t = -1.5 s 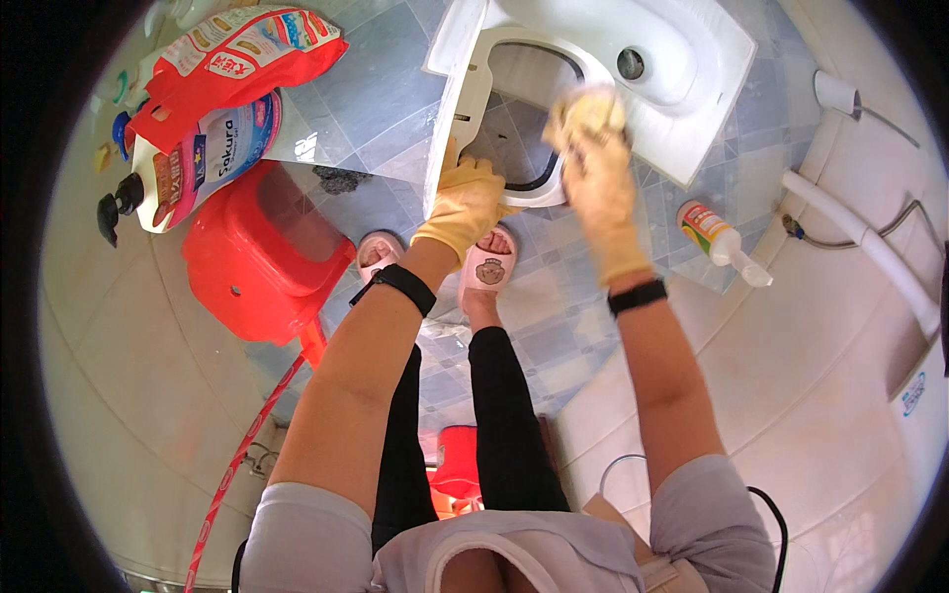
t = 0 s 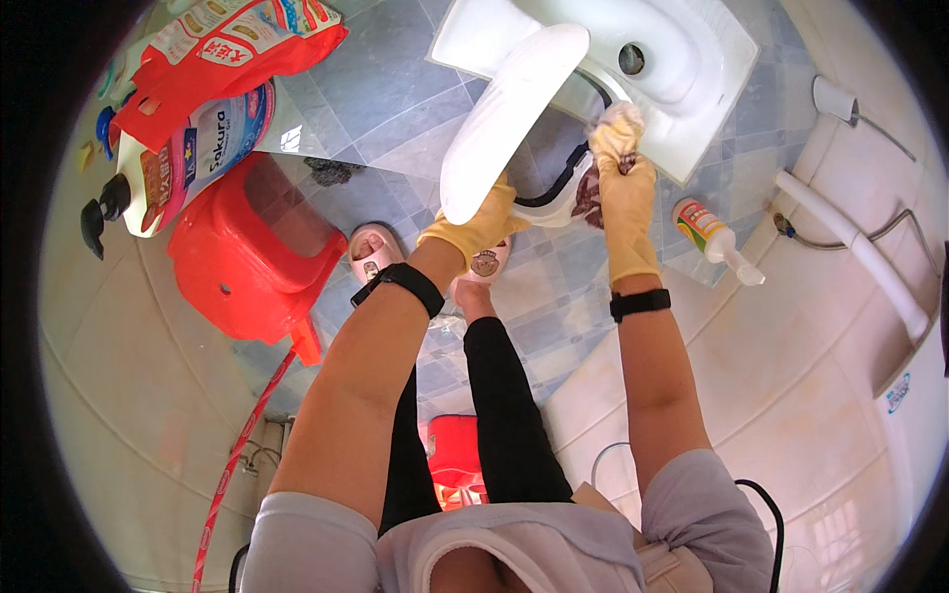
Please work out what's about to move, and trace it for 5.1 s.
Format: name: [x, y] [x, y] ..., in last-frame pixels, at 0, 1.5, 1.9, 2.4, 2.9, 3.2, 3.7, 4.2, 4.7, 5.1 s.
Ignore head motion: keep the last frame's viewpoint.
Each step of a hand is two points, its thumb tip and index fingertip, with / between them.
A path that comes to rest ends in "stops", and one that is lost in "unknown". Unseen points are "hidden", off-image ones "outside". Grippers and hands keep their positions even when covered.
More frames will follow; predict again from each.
white trash bin lid with black rim: [526, 130] [517, 126] [523, 107] [495, 90] [496, 89] [490, 100] [448, 105] [448, 160] [483, 180] [495, 195]
brown and white cleaning cloth: [608, 156] [585, 143] [584, 215] [556, 87] [555, 96] [555, 141] [555, 88] [543, 134] [537, 114] [544, 145]
left hand: [518, 223]/[499, 199] [530, 215]/[505, 195] [533, 199]/[508, 191] [518, 174]/[501, 167] [516, 180]/[506, 174] [515, 177]/[506, 173] [567, 190]/[564, 152] [490, 82]/[494, 49] [470, 94]/[480, 78] [461, 127]/[456, 104]
right hand: [603, 149]/[616, 153] [592, 124]/[607, 105] [589, 177]/[593, 158] [558, 103]/[612, 67] [576, 68]/[606, 28] [562, 137]/[599, 118] [561, 113]/[592, 84] [538, 143]/[576, 131] [555, 112]/[586, 85] [558, 159]/[592, 128]

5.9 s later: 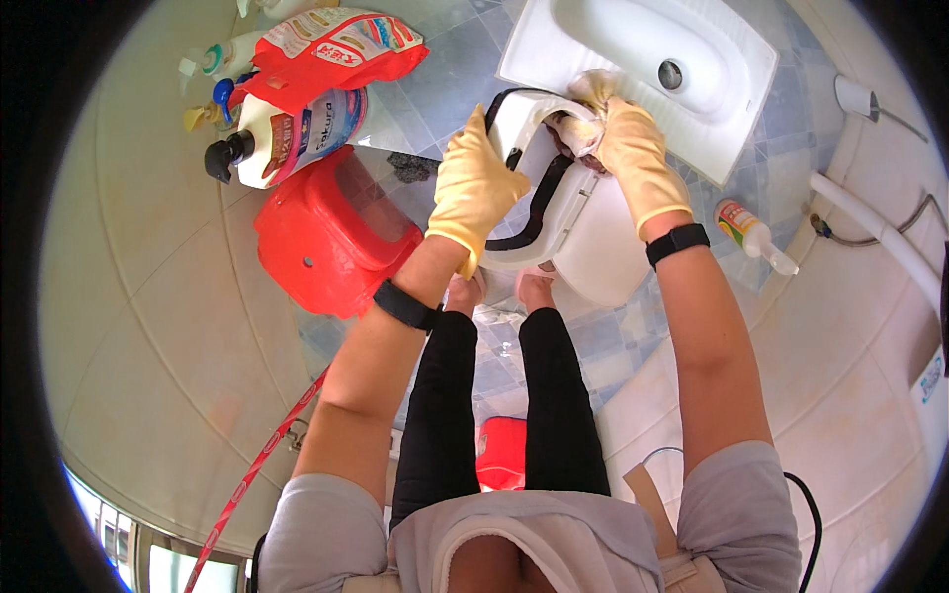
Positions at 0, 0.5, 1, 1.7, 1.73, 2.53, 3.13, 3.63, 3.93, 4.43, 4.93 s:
white trash bin lid with black rim: [552, 185] [557, 176] [550, 179] [559, 132] [564, 127] [522, 107] [523, 140] [558, 136] [560, 139] [519, 120] [540, 127]
brown and white cleaning cloth: [583, 119] [612, 117] [570, 117] [587, 174] [592, 181] [625, 139] [650, 172] [676, 85] [601, 102] [665, 221] [676, 155]
left hand: [517, 178]/[474, 110] [578, 177]/[576, 171] [554, 136]/[566, 134] [521, 96]/[549, 99] [531, 101]/[559, 104] [627, 216]/[618, 177] [610, 241]/[601, 225] [581, 250]/[580, 243] [594, 233]/[593, 228] [617, 168]/[608, 158] [580, 44]/[570, 53]
right hand: [584, 132]/[608, 110] [592, 129]/[611, 122] [565, 162]/[585, 113] [595, 231]/[594, 185] [596, 229]/[596, 185] [629, 133]/[628, 77] [658, 153]/[664, 125] [674, 51]/[666, 33] [617, 117]/[618, 87] [688, 217]/[686, 201] [677, 149]/[688, 125]

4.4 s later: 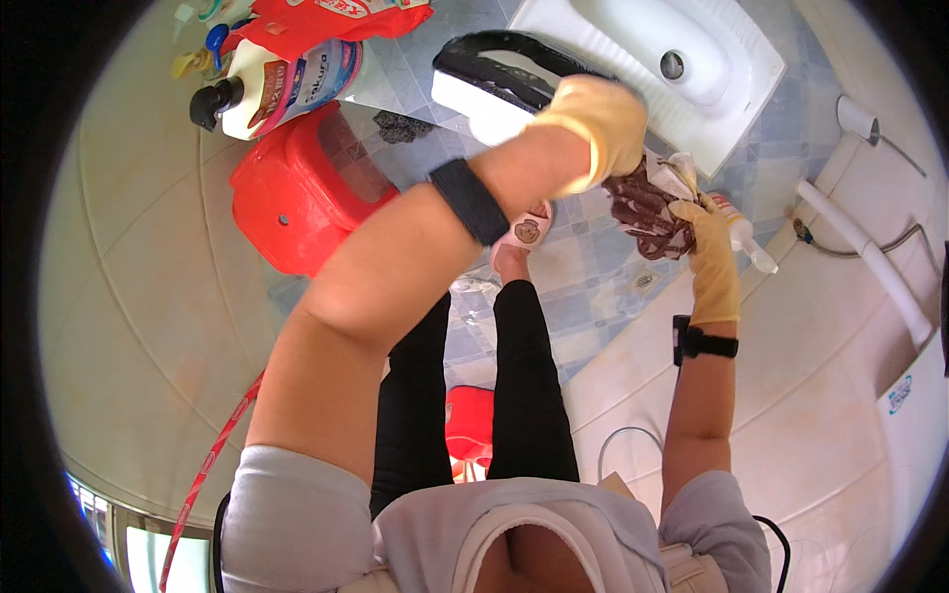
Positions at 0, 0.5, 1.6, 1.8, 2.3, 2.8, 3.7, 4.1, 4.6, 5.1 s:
white trash bin lid with black rim: [519, 89] [540, 98] [567, 92] [557, 91] [540, 59] [534, 52] [538, 56] [534, 55] [528, 62] [528, 64]
brown and white cleaning cloth: [652, 205] [676, 142] [618, 91] [613, 85] [517, 116] [547, 105] [559, 53] [531, 77] [518, 105] [495, 120]
left hand: [613, 147]/[605, 136] [593, 22]/[580, 30] [551, 152]/[534, 64] [556, 166]/[570, 89] [490, 90]/[471, 6] [492, 93]/[472, 7] [522, 88]/[475, 6] [512, 95]/[472, 8] [501, 99]/[459, 14] [502, 97]/[459, 14]
right hand: [676, 203]/[676, 187] [679, 137]/[691, 116] [570, 72]/[575, 54] [571, 67]/[571, 48] [505, 141]/[497, 115] [520, 117]/[528, 88] [534, 70]/[548, 34] [503, 91]/[514, 68] [517, 98]/[523, 77] [498, 112]/[493, 91]

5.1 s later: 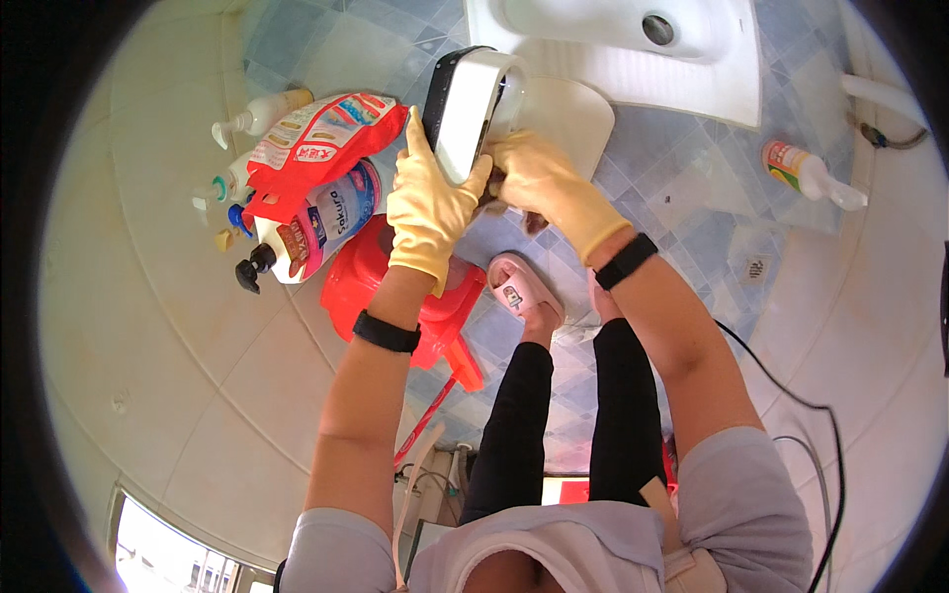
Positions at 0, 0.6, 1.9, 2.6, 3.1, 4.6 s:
white trash bin lid with black rim: [492, 119] [494, 125] [490, 124] [489, 145] [501, 126] [574, 186]
brown and white cleaning cloth: [507, 181] [520, 172] [519, 97] [572, 131] [450, 173] [537, 201]
left hand: [488, 162]/[404, 111] [485, 160]/[406, 106] [490, 168]/[409, 112] [461, 146]/[459, 139] [409, 158]/[449, 144] [520, 147]/[496, 137]
right hand: [504, 172]/[492, 154] [513, 196]/[508, 173] [490, 124]/[497, 114] [579, 116]/[582, 94] [472, 232]/[450, 199] [533, 189]/[531, 175]

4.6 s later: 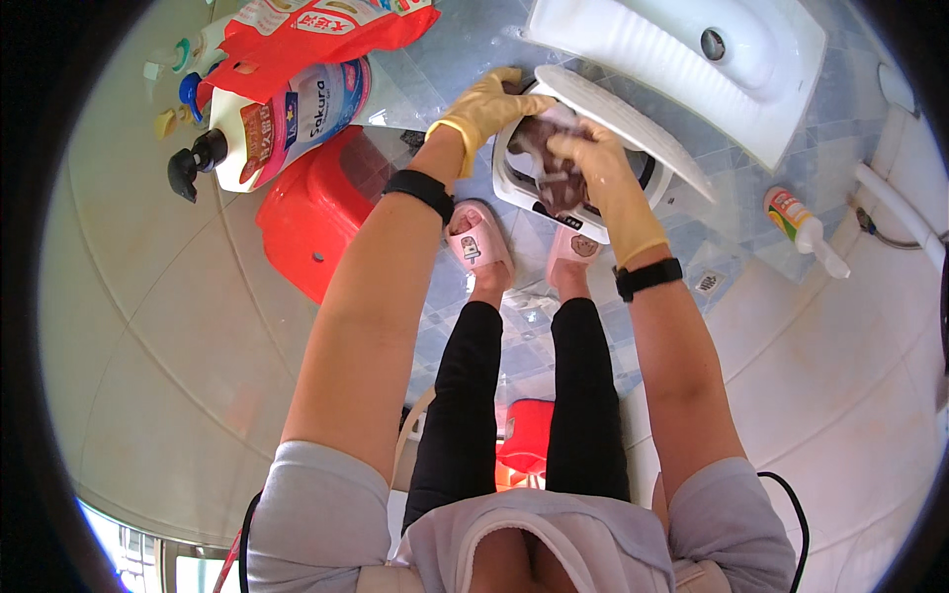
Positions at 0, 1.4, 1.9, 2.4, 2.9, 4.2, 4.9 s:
white trash bin lid with black rim: [586, 156] [614, 91] [621, 122] [645, 124] [644, 95] [623, 131] [647, 189]
brown and white cleaning cloth: [549, 160] [590, 141] [625, 158] [640, 178] [666, 104] [662, 123] [685, 129]
left hand: [548, 98]/[513, 79] [574, 71]/[522, 54] [603, 92]/[555, 75] [644, 98]/[582, 75] [660, 55]/[617, 53] [603, 44]/[582, 80] [674, 152]/[680, 140]
right hand: [550, 146]/[549, 131] [592, 144]/[597, 126] [627, 158]/[628, 139] [636, 173]/[640, 158] [665, 113]/[668, 96] [657, 118]/[656, 99] [707, 150]/[714, 103]

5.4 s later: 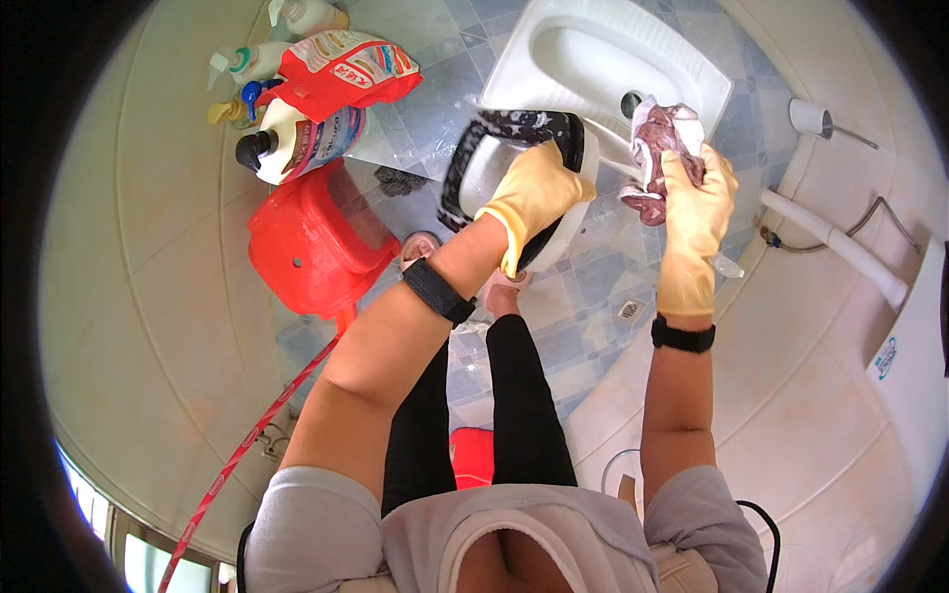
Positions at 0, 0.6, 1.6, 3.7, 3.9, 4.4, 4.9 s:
white trash bin lid with black rim: [516, 181] [515, 173] [552, 143] [536, 149] [524, 154] [522, 148] [539, 158]
brown and white cleaning cloth: [661, 156] [592, 164] [632, 189] [640, 198] [584, 188] [471, 191] [483, 161]
left hand: [586, 187]/[559, 174] [560, 226]/[545, 203] [540, 234]/[542, 230] [541, 174]/[497, 142] [552, 180]/[487, 140] [543, 198]/[492, 148] [529, 195]/[483, 151]
right hand: [655, 150]/[672, 137] [603, 163]/[600, 128] [635, 160]/[645, 159] [640, 199]/[651, 187] [594, 190]/[600, 172] [500, 178]/[500, 168] [507, 180]/[512, 168]

